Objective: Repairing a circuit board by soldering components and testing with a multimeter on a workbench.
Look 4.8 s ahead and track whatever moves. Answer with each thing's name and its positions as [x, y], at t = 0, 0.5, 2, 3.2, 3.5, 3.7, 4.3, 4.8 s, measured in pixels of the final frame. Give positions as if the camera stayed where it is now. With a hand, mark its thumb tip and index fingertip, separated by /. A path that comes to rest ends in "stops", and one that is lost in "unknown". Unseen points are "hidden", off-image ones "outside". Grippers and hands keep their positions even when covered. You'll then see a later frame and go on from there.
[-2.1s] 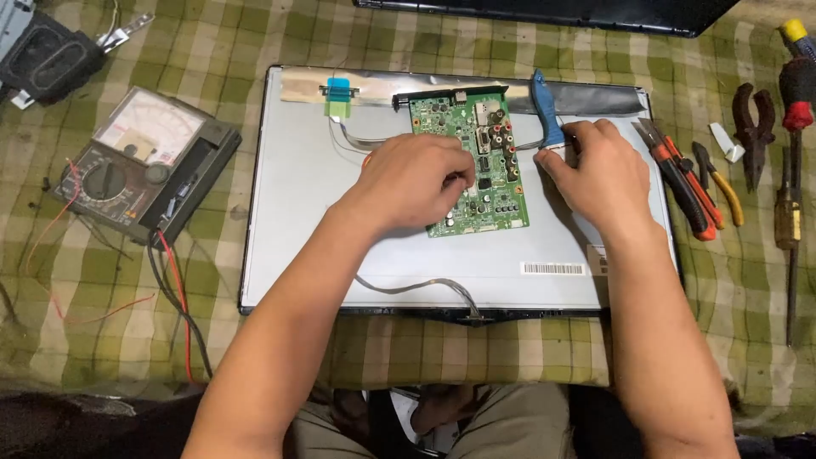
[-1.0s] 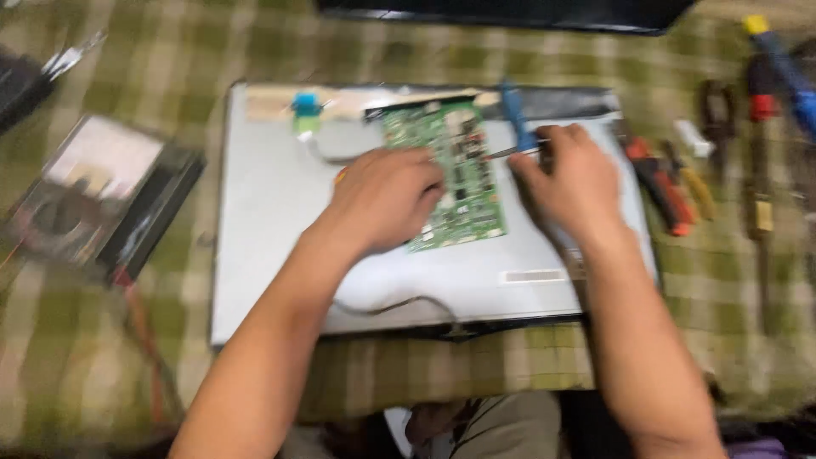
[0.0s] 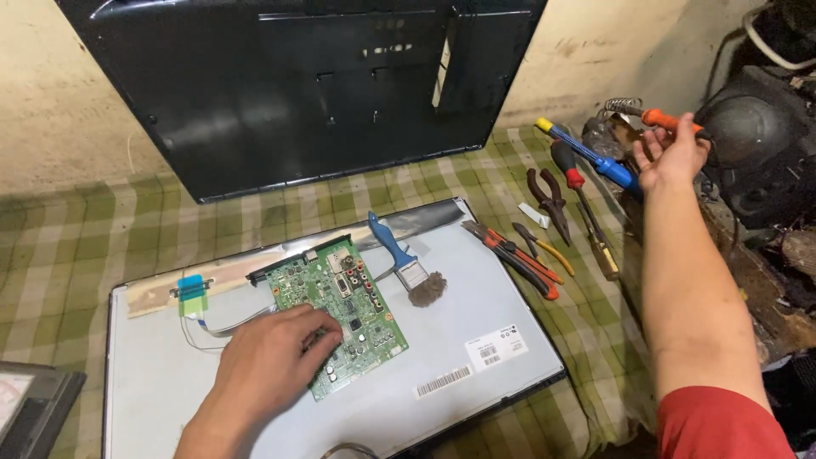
orange-handled soldering iron: [660, 120] hidden [474, 312] [466, 329] stops
left hand: [336, 331]/[338, 335] [327, 332]/[331, 337] [331, 335]/[333, 339] [330, 335]/[332, 339] [330, 334]/[331, 339] [329, 335]/[330, 341] [327, 335]/[327, 343] [326, 334]/[324, 346]
right hand: [692, 115]/[681, 131] [632, 207]/[629, 216] [492, 308]/[474, 293] [480, 329]/[468, 313] stops

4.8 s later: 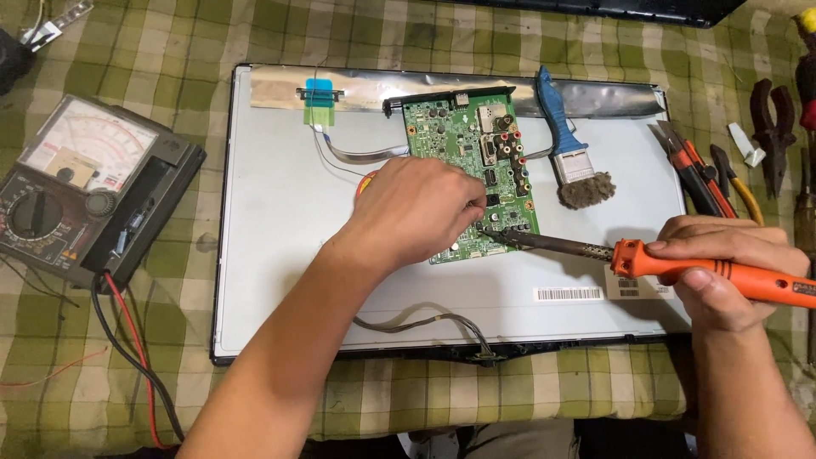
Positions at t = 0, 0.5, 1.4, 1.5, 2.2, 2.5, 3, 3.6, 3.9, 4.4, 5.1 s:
orange-handled soldering iron: [659, 264] [656, 266] [659, 266] [659, 266] [662, 266] [658, 266] [656, 268] [657, 267] [657, 265] [669, 271] [702, 257]
left hand: [473, 204]/[462, 216] [475, 206]/[468, 212] [475, 203]/[469, 213] [476, 204]/[470, 212] [474, 204]/[468, 212] [474, 205]/[468, 212] [473, 194]/[463, 205] [473, 192]/[459, 205] [474, 184]/[460, 196] [471, 184]/[463, 193] [488, 209]/[477, 212]
right hand: [684, 268]/[664, 244] [684, 272]/[664, 246] [684, 273]/[664, 248] [684, 273]/[664, 248] [690, 274]/[668, 247] [683, 274]/[665, 247] [681, 277]/[661, 249] [682, 277]/[663, 249] [684, 273]/[664, 246] [704, 278]/[677, 254] [753, 276]/[716, 245]

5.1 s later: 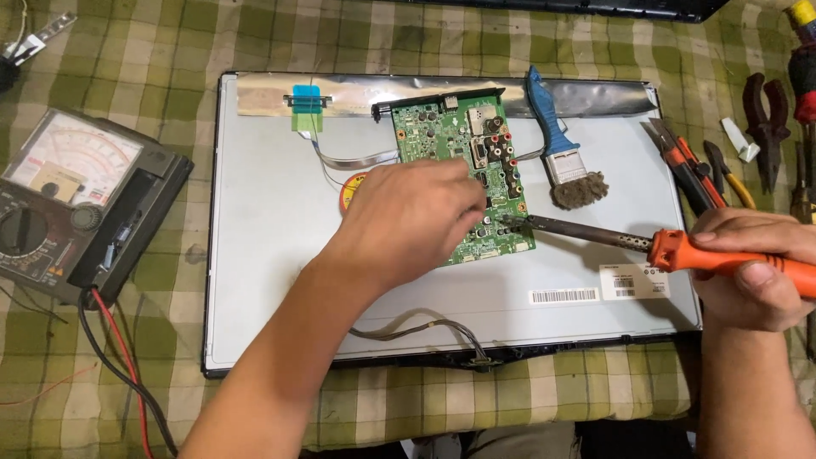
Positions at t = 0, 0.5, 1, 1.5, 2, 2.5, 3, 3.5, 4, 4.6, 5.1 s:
orange-handled soldering iron: [695, 255] [686, 259] [672, 262] [669, 261] outside [748, 311] [655, 341] [626, 347] [615, 350] [604, 351] [603, 352]
left hand: [477, 212]/[467, 214] [477, 221]/[461, 226] [470, 219]/[457, 226] [453, 215]/[444, 230] [469, 206]/[465, 208] [472, 216]/[470, 224] [489, 222]/[485, 233] [480, 219]/[471, 234] stops
right hand: [746, 273]/[709, 242] [736, 275]/[701, 245] [717, 275]/[682, 244] [710, 274]/[677, 244] outside [796, 355]/[771, 310] [699, 375]/[678, 336] [664, 372]/[641, 334] [646, 374]/[624, 342] [630, 374]/[618, 344] [627, 376]/[618, 344]

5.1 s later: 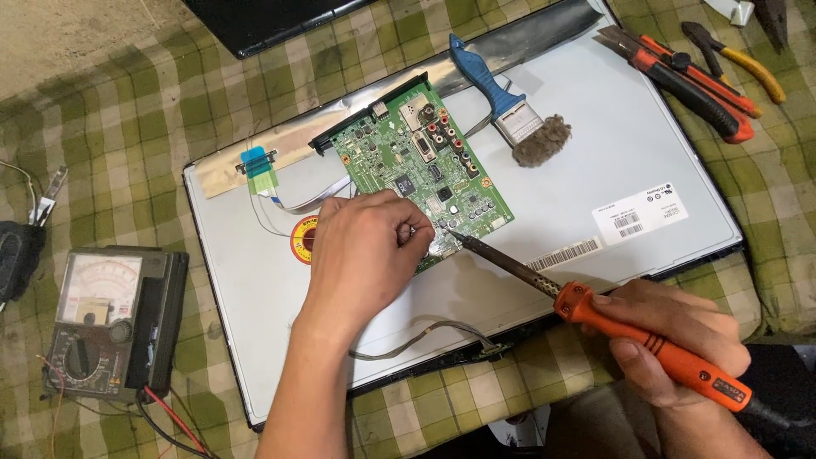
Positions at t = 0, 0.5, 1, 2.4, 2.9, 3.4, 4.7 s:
orange-handled soldering iron: [594, 314] [599, 313] [611, 311] [632, 214] [625, 219] [618, 224] [618, 224]
left hand: [427, 227]/[424, 241] [426, 227]/[422, 242] [434, 227]/[426, 239] [413, 226]/[409, 235] stops
right hand: [623, 334]/[610, 300] [633, 333]/[614, 300] [649, 332]/[625, 298] [671, 213]/[652, 194] [656, 219]/[641, 198] [647, 222]/[630, 203] [649, 225]/[633, 204]

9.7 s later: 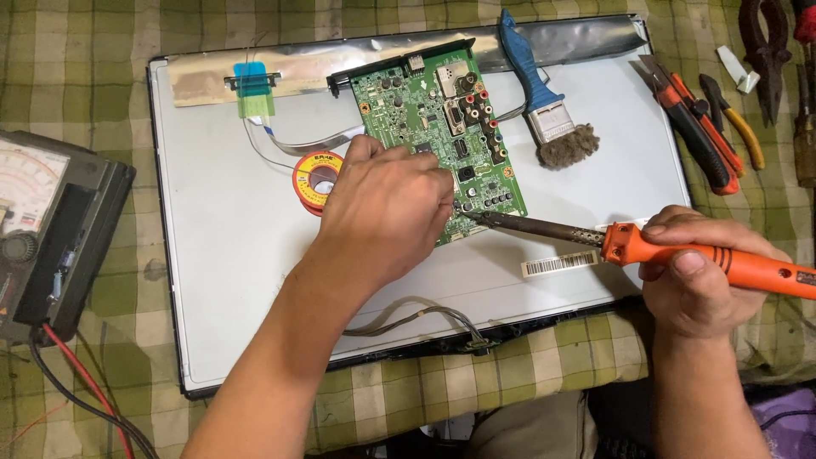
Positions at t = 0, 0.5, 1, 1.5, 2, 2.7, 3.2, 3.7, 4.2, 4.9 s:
orange-handled soldering iron: [648, 249] [654, 249] outside outside outside hidden hidden hidden hidden hidden
orange and black utility knife: [691, 122] [691, 122] [691, 122] [691, 122] [691, 122] [579, 179] [568, 178] [569, 173] [569, 172] hidden
left hand: [442, 202]/[428, 216] [443, 200]/[429, 215] [452, 207]/[432, 218] [453, 212]/[440, 218] [456, 198]/[430, 215] [437, 208]/[430, 225] [447, 203]/[437, 211] [450, 204]/[438, 210] [466, 216]/[450, 227] [72, 20]/outside
right hand: [683, 256]/[661, 232] [694, 257]/[672, 232] outside outside [756, 38]/[750, 32] [507, 216]/[507, 180] [514, 203]/[478, 198] [508, 194]/[479, 195] [515, 202]/[480, 194] unknown

